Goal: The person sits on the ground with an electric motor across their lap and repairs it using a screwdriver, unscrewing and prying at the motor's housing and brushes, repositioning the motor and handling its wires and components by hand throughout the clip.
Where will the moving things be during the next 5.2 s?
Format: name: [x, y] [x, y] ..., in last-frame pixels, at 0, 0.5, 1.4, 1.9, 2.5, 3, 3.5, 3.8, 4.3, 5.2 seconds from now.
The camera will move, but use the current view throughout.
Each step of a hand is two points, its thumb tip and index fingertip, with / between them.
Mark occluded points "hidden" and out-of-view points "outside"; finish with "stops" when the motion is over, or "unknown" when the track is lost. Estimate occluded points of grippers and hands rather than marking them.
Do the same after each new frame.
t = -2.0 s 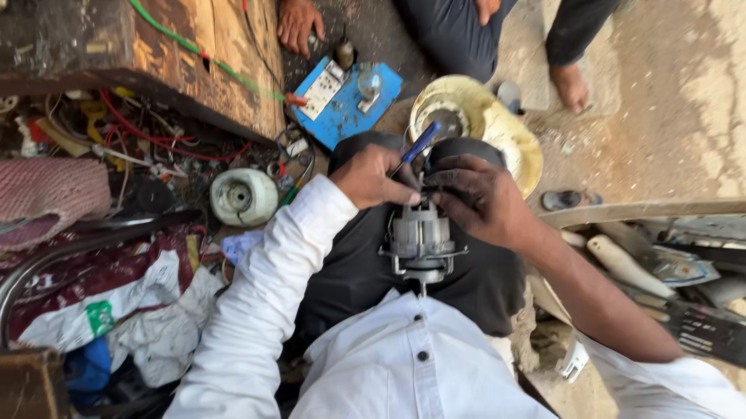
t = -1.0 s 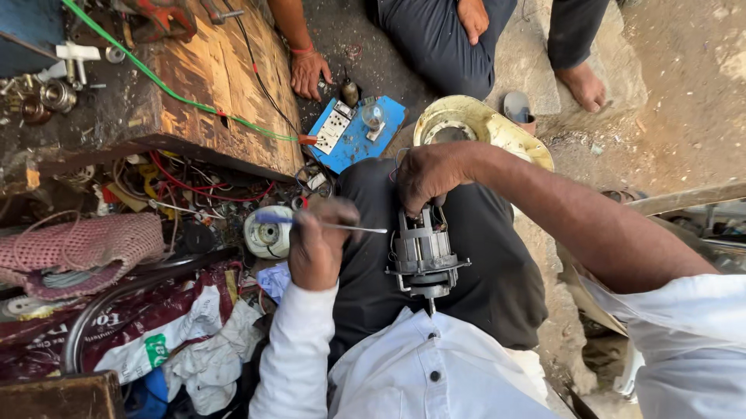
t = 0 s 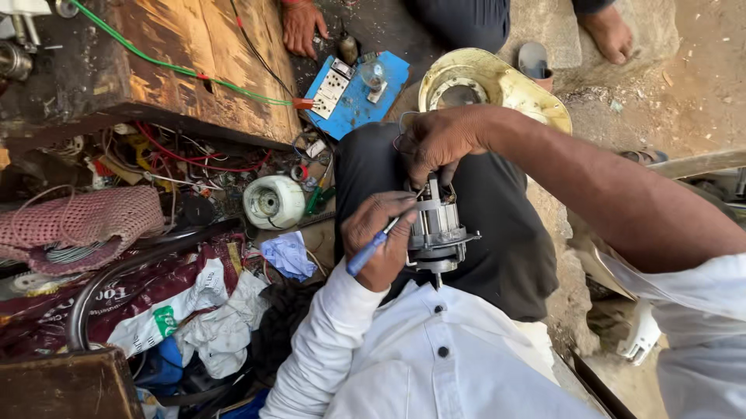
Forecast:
grey metal electric motor with wires: [435, 226] [437, 224] [435, 223] [456, 232] [436, 210] [437, 210] [428, 218] [428, 220] [424, 211] [442, 220]
blue-handled screwdriver: [380, 239] [365, 189] [336, 185] [464, 199] [440, 186] [438, 171] [434, 195] [442, 194] [428, 192] [440, 201]
left hand: [410, 211]/[406, 203] [403, 190]/[408, 186] [367, 187]/[379, 187] [435, 189]/[426, 195] [413, 186]/[413, 186] [416, 182]/[409, 175] [409, 181]/[410, 174] [414, 179]/[410, 184] [402, 181]/[400, 177] [413, 181]/[417, 176]
right hand: [416, 187]/[408, 178] [427, 183]/[424, 179] [421, 183]/[421, 178] [406, 169]/[398, 156] [400, 168]/[401, 163] [390, 163]/[383, 151] [385, 176]/[384, 170] [395, 184]/[364, 166] [379, 174]/[370, 160] [412, 190]/[377, 171]

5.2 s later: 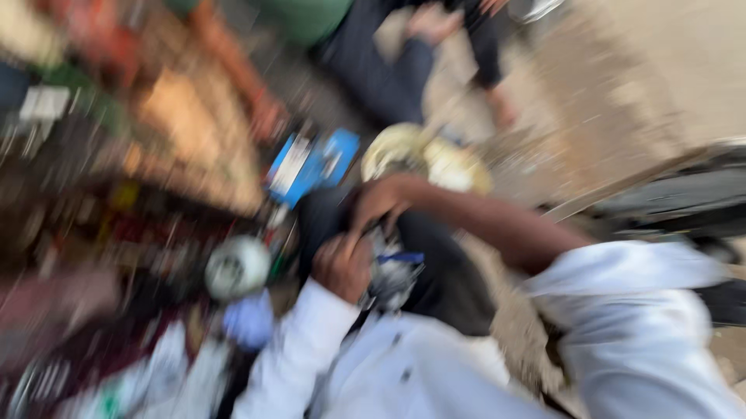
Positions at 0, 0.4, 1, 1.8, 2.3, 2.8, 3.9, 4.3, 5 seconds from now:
grey metal electric motor with wires: [392, 272] [392, 268] [393, 273] [381, 282] [375, 279] [375, 280] [387, 274] [387, 269] [383, 275]
blue-handled screwdriver: [388, 257] [367, 270] [380, 281] [360, 288] [361, 288] [362, 293] [369, 283] stops
left hand: [363, 241]/[367, 237] [358, 267]/[367, 244] [368, 271]/[372, 242] [354, 268]/[366, 251] [352, 264]/[367, 249] [354, 270]/[369, 252] [354, 267]/[368, 248] [357, 268]/[367, 255] [358, 268]/[372, 241]
right hand: [363, 249]/[331, 236] [376, 236]/[374, 233] [381, 238]/[381, 237] [384, 261]/[392, 257] [381, 253]/[382, 244] [383, 259]/[387, 249] [397, 238]/[386, 236] [386, 227]/[369, 219] [391, 250]/[390, 238]

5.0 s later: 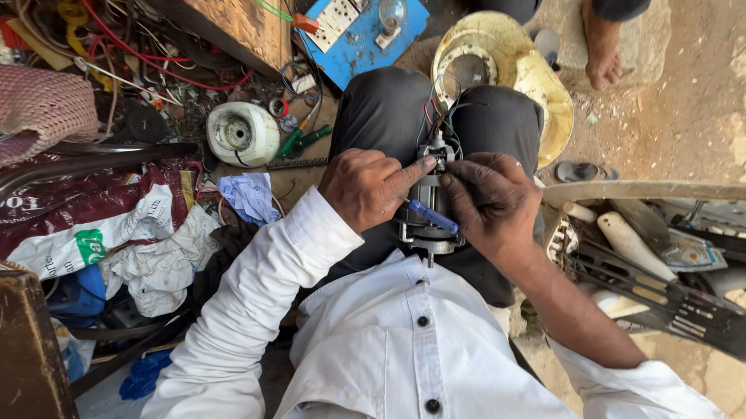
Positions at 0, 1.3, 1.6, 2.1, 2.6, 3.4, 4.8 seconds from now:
grey metal electric motor with wires: [431, 205] [427, 205] [428, 213] [431, 221] [432, 222] [429, 215] [434, 216]
blue-handled screwdriver: [414, 206] [414, 176] [335, 140] [365, 222] [388, 240] [393, 189] [385, 185]
left hand: [401, 184]/[433, 160] [409, 171]/[428, 152] [353, 140]/[397, 161] [428, 220]/[426, 201] [422, 216]/[434, 205] [433, 185]/[427, 176] [436, 187]/[429, 173]
right hand: [450, 179]/[456, 164] [435, 168]/[449, 150] [438, 191]/[455, 169] [442, 206]/[459, 180] [440, 203]/[455, 177] [440, 195]/[451, 184] [453, 205]/[462, 185]

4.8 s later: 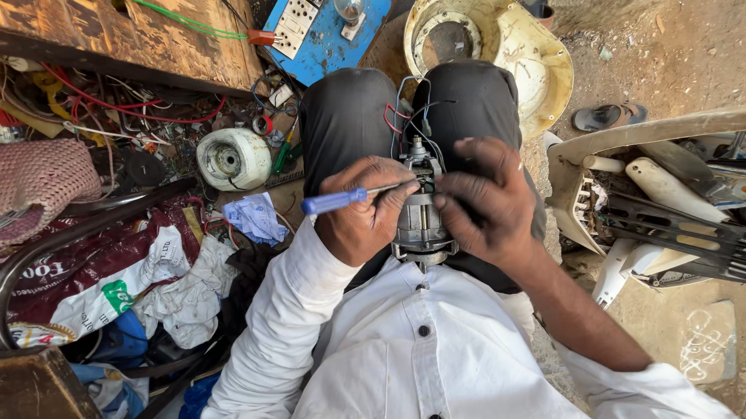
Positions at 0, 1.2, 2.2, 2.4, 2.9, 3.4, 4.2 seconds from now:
grey metal electric motor with wires: [421, 214] [404, 211] stops
blue-handled screwdriver: [360, 194] [334, 196] [330, 196] [343, 208] [381, 218] [331, 195] [369, 198]
left hand: [415, 184]/[403, 173] [399, 187]/[392, 179] [393, 181]/[389, 175] [401, 186]/[396, 177] [411, 185]/[405, 177] [391, 179]/[387, 175] [409, 176]/[403, 169]
right hand: [439, 198]/[443, 177] [385, 259]/[413, 187] [387, 255]/[415, 184] [385, 255]/[414, 185] [386, 254]/[414, 188] [386, 253]/[414, 178] [386, 251]/[415, 180]

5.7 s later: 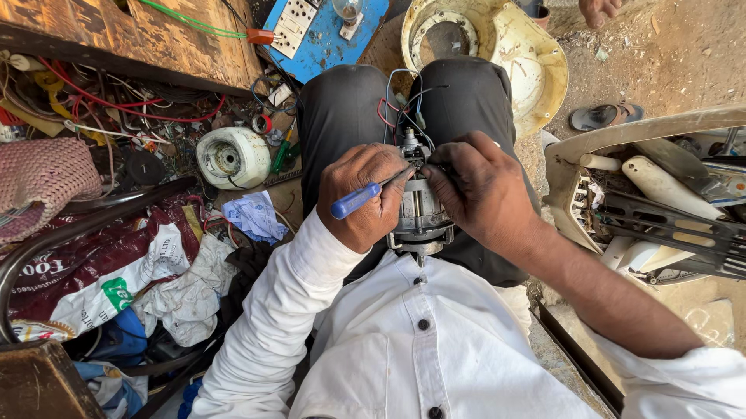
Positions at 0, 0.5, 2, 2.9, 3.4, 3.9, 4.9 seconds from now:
blue-handled screwdriver: [375, 190] [370, 190] [362, 203] [345, 175] [356, 179] [363, 181] [345, 189]
right hand: [429, 176]/[436, 159] [427, 178]/[433, 170] [421, 193]/[420, 167] [425, 173]/[425, 166] stops

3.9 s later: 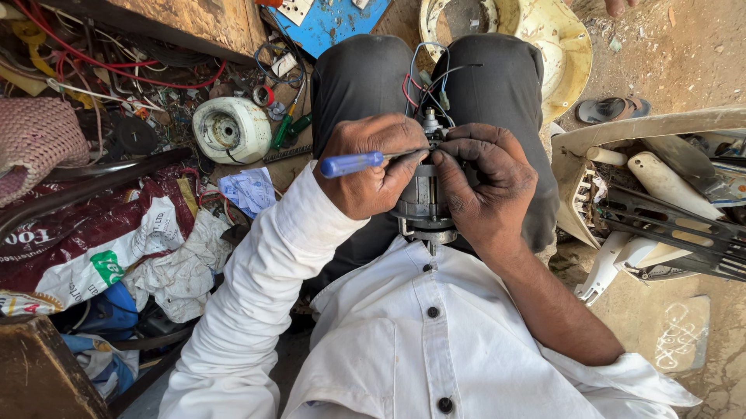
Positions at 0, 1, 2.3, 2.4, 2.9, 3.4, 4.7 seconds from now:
grey metal electric motor with wires: [425, 189] [428, 190] [435, 185] [436, 186] [442, 184] [469, 194] [489, 208]
blue-handled screwdriver: [378, 159] [358, 167] [345, 169] [354, 174] [364, 177] [401, 191] [428, 211]
left hand: [421, 157]/[418, 145] [420, 157]/[415, 143] [412, 154]/[410, 146] [417, 156]/[413, 148] [424, 155]/[418, 145] [452, 170]/[445, 156] [483, 188]/[475, 170]
right hand: [440, 156]/[444, 149] [443, 160]/[448, 146] [454, 154]/[458, 143] [453, 156]/[459, 146] [455, 151]/[461, 143] [491, 162]/[491, 154] [515, 175]/[519, 167]

